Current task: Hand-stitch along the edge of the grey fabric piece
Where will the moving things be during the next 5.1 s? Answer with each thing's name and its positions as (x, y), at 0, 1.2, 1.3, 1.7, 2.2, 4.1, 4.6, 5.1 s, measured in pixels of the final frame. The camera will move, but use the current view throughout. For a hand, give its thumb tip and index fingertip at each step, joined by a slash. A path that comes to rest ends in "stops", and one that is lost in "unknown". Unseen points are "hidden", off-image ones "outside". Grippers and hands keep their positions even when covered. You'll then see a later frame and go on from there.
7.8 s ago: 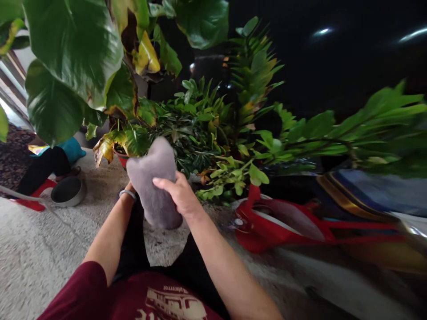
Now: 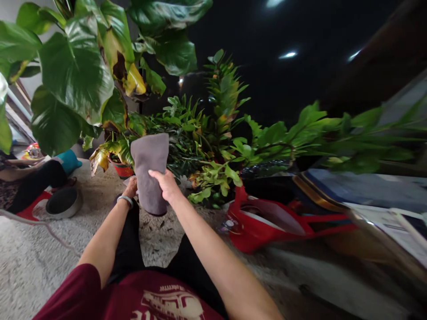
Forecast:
grey fabric piece: (151, 172) (159, 196) (159, 222) (146, 173) (162, 168) (153, 192) (147, 172) (171, 164)
right hand: (149, 175)/(150, 174) (159, 186)/(161, 185) (157, 200)/(159, 200) (146, 175)/(148, 173) (160, 172)/(163, 169) (149, 187)/(151, 185) (146, 175)/(147, 173) (170, 168)/(173, 166)

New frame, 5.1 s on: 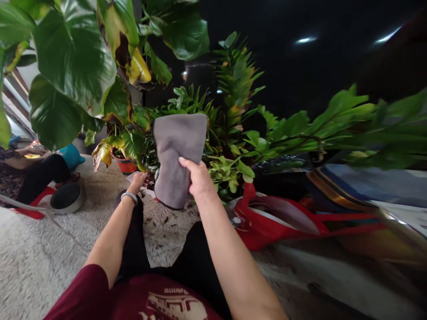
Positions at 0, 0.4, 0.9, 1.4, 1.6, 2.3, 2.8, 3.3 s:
grey fabric piece: (177, 158) (168, 216) (170, 216) (156, 205) (159, 206) (138, 160) (137, 155) (143, 151)
right hand: (177, 163)/(179, 161) (171, 194)/(171, 194) (171, 198)/(172, 199) (157, 196)/(157, 193) (161, 197)/(161, 195) (176, 170)/(178, 174) (174, 173)/(179, 177) (176, 173)/(180, 177)

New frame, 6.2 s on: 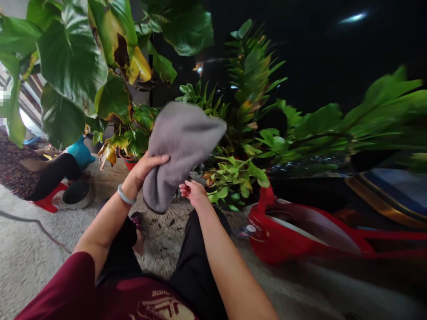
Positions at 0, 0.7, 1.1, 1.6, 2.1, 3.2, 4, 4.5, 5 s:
grey fabric piece: (179, 149) (134, 147) (143, 195) (146, 194) (139, 161) (138, 170) (179, 157) (192, 150) (171, 188)
left hand: (167, 160)/(168, 151) (133, 150)/(133, 146) (143, 188)/(143, 184) (146, 185)/(148, 183) (138, 162)/(141, 160) (135, 168)/(138, 167) (178, 157)/(177, 154) (184, 157)/(184, 149) (169, 189)/(171, 180)
right hand: (182, 180)/(185, 181) (181, 180)/(186, 181) (184, 182)/(187, 179) (185, 182)/(187, 179) (184, 182)/(186, 179) (182, 185)/(181, 181) (182, 186)/(183, 182) (187, 187)/(189, 187) unknown

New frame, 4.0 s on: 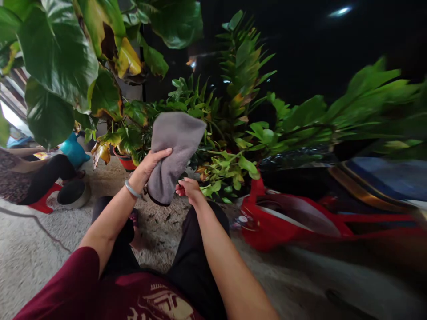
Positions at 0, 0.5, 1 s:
grey fabric piece: (172, 153) (185, 145) (165, 184)
left hand: (171, 153)/(170, 150) (176, 153)/(177, 145) (163, 185)/(165, 176)

